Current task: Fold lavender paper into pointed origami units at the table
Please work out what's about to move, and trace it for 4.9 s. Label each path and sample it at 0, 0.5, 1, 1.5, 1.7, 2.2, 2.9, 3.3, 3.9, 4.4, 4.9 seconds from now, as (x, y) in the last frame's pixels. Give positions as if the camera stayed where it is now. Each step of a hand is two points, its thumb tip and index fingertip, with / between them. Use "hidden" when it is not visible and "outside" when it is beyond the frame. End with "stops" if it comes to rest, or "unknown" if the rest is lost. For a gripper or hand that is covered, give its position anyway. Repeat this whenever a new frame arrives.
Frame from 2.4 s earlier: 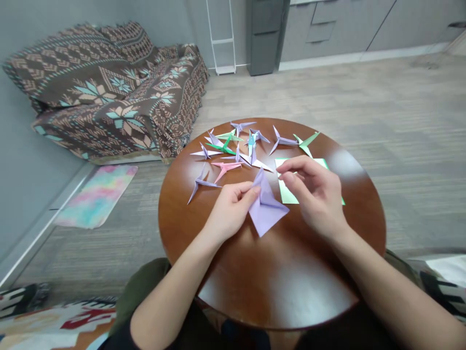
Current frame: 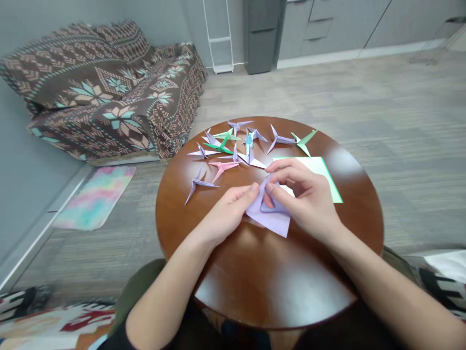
left hand: (261, 184)/(269, 209) (270, 192)/(269, 216) (273, 194)/(276, 208) (261, 185)/(266, 210) (262, 187)/(265, 209) (265, 187)/(264, 211) (267, 191)/(270, 209) (268, 190)/(268, 216) (274, 194)/(266, 219) (273, 194)/(268, 217) (272, 193)/(275, 207)
right hand: (269, 187)/(268, 191) (274, 181)/(274, 189) (264, 186)/(267, 192) (263, 187)/(265, 197) (263, 187)/(265, 199) (264, 187)/(264, 195) (266, 184)/(268, 193) (264, 187)/(269, 192) (264, 189)/(271, 194) (276, 174)/(277, 181) (266, 187)/(274, 199)

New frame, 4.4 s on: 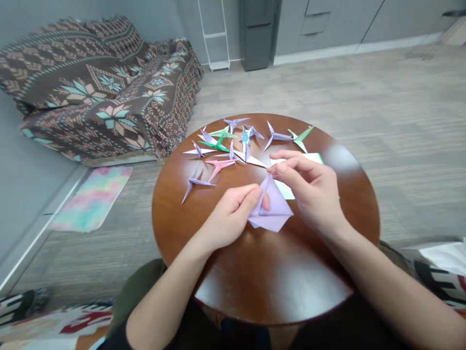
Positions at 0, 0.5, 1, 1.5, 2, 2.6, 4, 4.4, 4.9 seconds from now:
left hand: (268, 191)/(264, 215) (267, 190)/(271, 205) (265, 190)/(269, 202) (267, 194)/(269, 196) (269, 191)/(269, 198) (270, 201)/(267, 205) (267, 199)/(266, 215) (270, 204)/(265, 214) (265, 194)/(267, 211)
right hand: (271, 170)/(272, 178) (261, 184)/(269, 197) (262, 181)/(266, 188) (262, 180)/(266, 189) (257, 189)/(261, 190) (261, 186)/(270, 197) (259, 189)/(268, 199) (260, 185)/(272, 196) (256, 192)/(262, 202)

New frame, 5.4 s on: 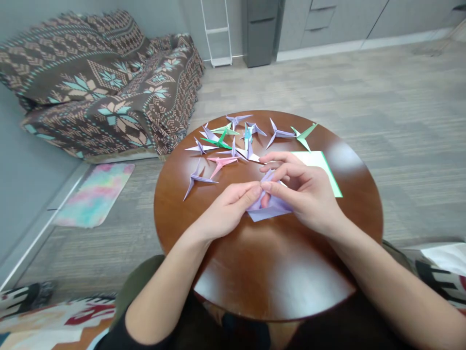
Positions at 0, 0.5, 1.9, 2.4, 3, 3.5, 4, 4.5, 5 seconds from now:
partly folded lavender origami paper: (269, 200) (273, 197) (265, 200) (271, 200) (276, 190) (269, 187) (257, 209) (254, 196) (250, 201)
left hand: (266, 188)/(260, 211) (272, 191)/(269, 210) (265, 189)/(269, 202) (262, 198)/(268, 197) (254, 190)/(266, 180) (255, 179)/(252, 168) (255, 183)/(256, 181) (260, 188)/(262, 177) (262, 192)/(261, 181)
right hand: (261, 184)/(269, 194) (272, 169)/(276, 179) (265, 186)/(266, 191) (268, 187)/(273, 193) (281, 171)/(283, 175) (275, 178)/(278, 180) (262, 197)/(261, 185) (257, 183)/(268, 183) (256, 188)/(262, 189)

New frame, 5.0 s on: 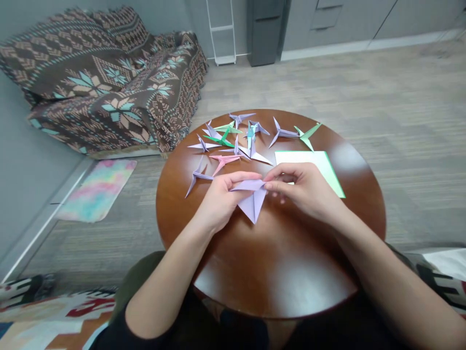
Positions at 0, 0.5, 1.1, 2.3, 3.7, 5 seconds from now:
partly folded lavender origami paper: (252, 198) (252, 201) (252, 199) (266, 199) (267, 195) (269, 190)
left hand: (265, 190)/(263, 179) (263, 194)/(265, 183) (264, 198)/(264, 182) (268, 186)/(255, 179) (262, 181)/(254, 184) (258, 184)/(255, 188)
right hand: (258, 186)/(264, 187) (259, 190)/(266, 192) (265, 188)/(265, 191) (261, 182)/(269, 187) (268, 182)/(268, 189) (270, 182)/(271, 189)

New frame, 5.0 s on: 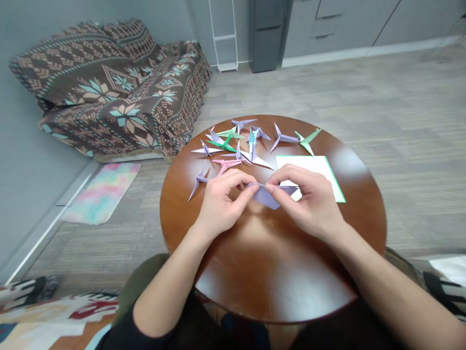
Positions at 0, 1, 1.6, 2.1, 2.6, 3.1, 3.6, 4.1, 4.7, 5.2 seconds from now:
partly folded lavender origami paper: (269, 194) (261, 173) (261, 170) (256, 173) (253, 183) (263, 191) (266, 198) (268, 195) (259, 206) (256, 204)
left hand: (259, 188)/(256, 192) (254, 184)/(247, 183) (259, 183)/(251, 179) (250, 173)/(255, 176) (251, 181)/(251, 177) (258, 189)/(257, 184) (259, 188)/(269, 187) (238, 182)/(259, 167) (259, 179)/(278, 184) (262, 184)/(272, 182)
right hand: (270, 186)/(272, 193) (276, 172)/(280, 170) (280, 175)/(277, 182) (277, 181)/(264, 185) (269, 187)/(267, 189) (267, 182)/(266, 182) (258, 193)/(264, 186) (274, 188)/(266, 189) (272, 189)/(276, 187) (272, 187)/(274, 192)

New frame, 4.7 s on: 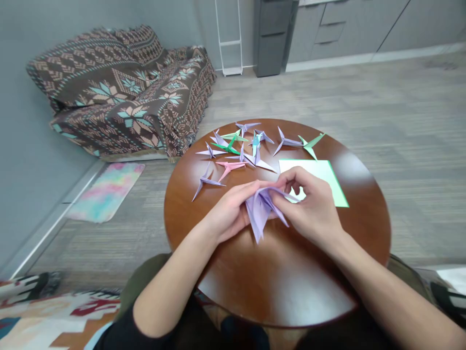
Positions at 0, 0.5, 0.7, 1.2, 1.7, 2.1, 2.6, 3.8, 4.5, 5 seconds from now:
partly folded lavender origami paper: (263, 208) (260, 206) (270, 202) (266, 220) (268, 228) (265, 224) (264, 221) (268, 212) (260, 216) (261, 215)
left hand: (263, 182)/(282, 187) (267, 186)/(276, 185) (265, 185)/(274, 191) (277, 194)/(282, 214) (272, 186)/(279, 216) (277, 191)/(281, 216) (282, 202)/(277, 214) (277, 193)/(274, 198) (275, 194)/(268, 202) (276, 197)/(267, 201)
right hand: (276, 192)/(280, 190) (276, 190)/(278, 195) (273, 187)/(278, 191) (269, 189)/(274, 200) (267, 193)/(273, 194) (270, 188)/(279, 198) (272, 186)/(273, 196) (273, 184)/(281, 198) (262, 191)/(269, 193) (262, 190)/(268, 193)

